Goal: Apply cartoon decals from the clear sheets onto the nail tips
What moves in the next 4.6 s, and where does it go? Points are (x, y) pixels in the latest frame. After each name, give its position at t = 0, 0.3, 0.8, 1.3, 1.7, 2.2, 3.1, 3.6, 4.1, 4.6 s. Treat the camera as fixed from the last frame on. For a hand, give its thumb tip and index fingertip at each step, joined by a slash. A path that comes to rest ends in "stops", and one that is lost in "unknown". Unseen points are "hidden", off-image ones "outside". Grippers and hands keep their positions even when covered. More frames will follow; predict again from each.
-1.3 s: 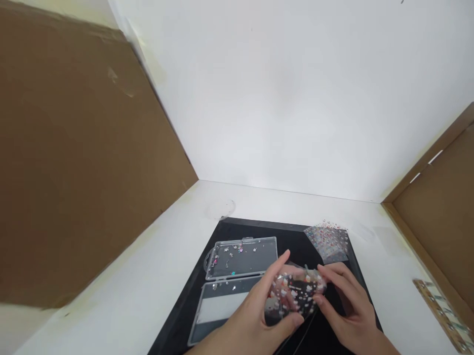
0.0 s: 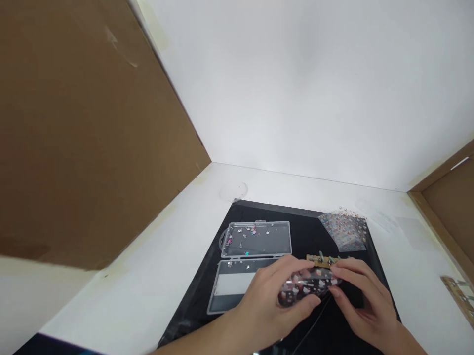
clear cartoon decal sheet: (307, 285) (306, 279) (308, 293) (298, 289) (302, 295) (302, 287) (296, 284) (253, 219) stops
left hand: (318, 296)/(314, 267) (314, 295)/(311, 262) (313, 297)/(308, 284) (311, 291)/(313, 289) (303, 296)/(315, 301) (305, 283)/(309, 276) (302, 278)/(311, 275) (249, 205)/(242, 195) (304, 279)/(313, 270) (305, 284)/(312, 275)
right hand: (336, 281)/(330, 273) (337, 276)/(344, 255) (334, 277)/(327, 271) (323, 281)/(319, 281) (323, 282)/(321, 289) (334, 267)/(328, 275) (344, 260)/(335, 265) (335, 260)/(329, 262) (325, 268)/(320, 271) (319, 280)/(316, 288)

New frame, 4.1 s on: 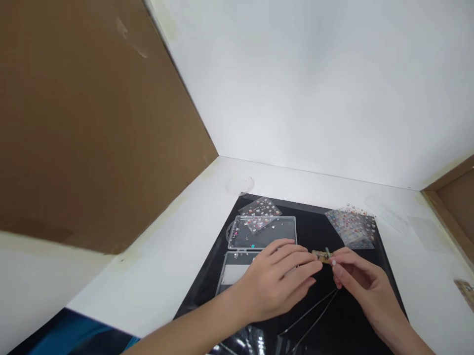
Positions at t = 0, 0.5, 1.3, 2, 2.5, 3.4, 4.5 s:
tiny white cartoon decal: hidden (328, 276) (317, 285) (317, 286) hidden hidden hidden
left hand: (310, 274)/(320, 266) (311, 279)/(319, 271) (298, 258)/(310, 255) (298, 259)/(308, 258) (298, 259)/(307, 257) (296, 256)/(307, 255) (296, 255)/(307, 253)
right hand: (332, 265)/(327, 267) (326, 277)/(322, 285) (332, 272)/(324, 272) (320, 275)/(316, 285) (322, 277)/(318, 283) (342, 251)/(334, 249) (365, 257)/(357, 257)

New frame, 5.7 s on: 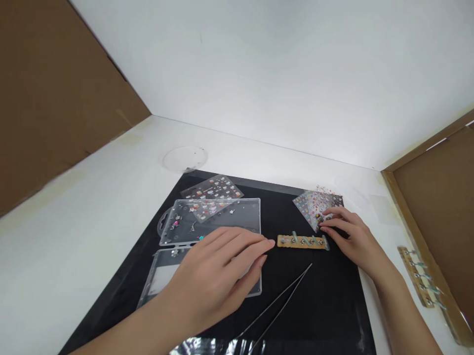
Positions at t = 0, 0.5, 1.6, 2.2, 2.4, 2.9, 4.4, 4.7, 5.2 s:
right hand: (324, 226)/(318, 227) (332, 238)/(325, 242) (329, 236)/(321, 218) (327, 236)/(317, 217) (324, 237)/(314, 217) (328, 235)/(316, 218) (329, 236)/(315, 216) (362, 248)/(322, 215) (328, 237)/(318, 215)

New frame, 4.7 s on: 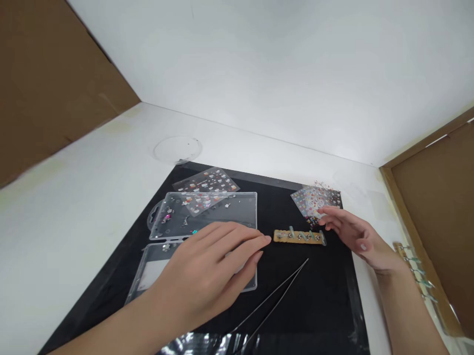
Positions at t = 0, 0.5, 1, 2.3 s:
right hand: (361, 244)/(321, 211) (326, 233)/(316, 210) (320, 234)/(311, 213) (335, 214)/(327, 206)

